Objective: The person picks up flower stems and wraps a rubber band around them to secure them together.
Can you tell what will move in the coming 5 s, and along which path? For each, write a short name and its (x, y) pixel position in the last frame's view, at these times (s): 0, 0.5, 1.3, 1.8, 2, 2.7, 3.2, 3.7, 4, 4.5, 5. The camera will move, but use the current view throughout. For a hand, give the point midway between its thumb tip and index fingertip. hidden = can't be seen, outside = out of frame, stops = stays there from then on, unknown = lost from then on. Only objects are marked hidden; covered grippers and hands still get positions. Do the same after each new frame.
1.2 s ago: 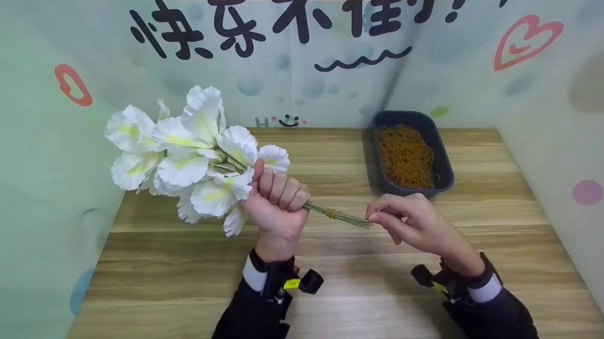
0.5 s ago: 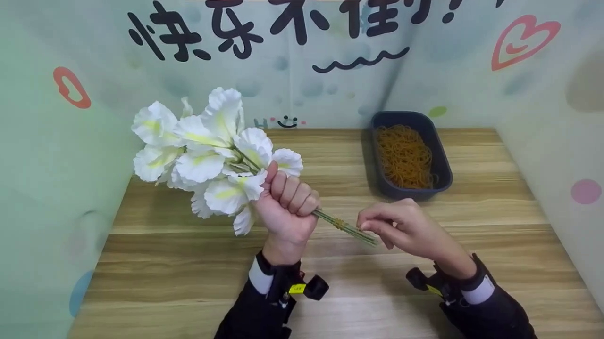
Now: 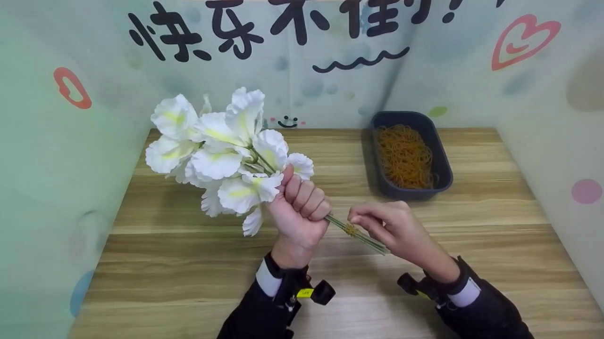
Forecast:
bunch of white flowers: (243, 169) (239, 171) (242, 170) (237, 170) (237, 170) (245, 169) (249, 164) (280, 153) (311, 148) (349, 134) (343, 144)
left hand: (287, 179) (281, 176) (282, 174) (280, 173) (281, 173) (287, 174) (289, 175) (310, 183) (333, 186) (347, 194) (339, 206)
right hand: (350, 214) (353, 212) (352, 205) (342, 203) (337, 205) (341, 228) (336, 234) (331, 251) (331, 254) (334, 241) (337, 240)

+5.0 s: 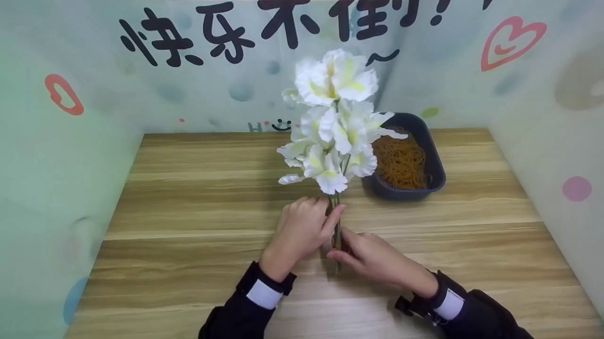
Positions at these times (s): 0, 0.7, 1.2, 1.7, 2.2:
bunch of white flowers: (335, 146) (331, 169) (326, 183) stops
left hand: (331, 207) (330, 216) stops
right hand: (330, 241) (332, 253) (336, 258) stops

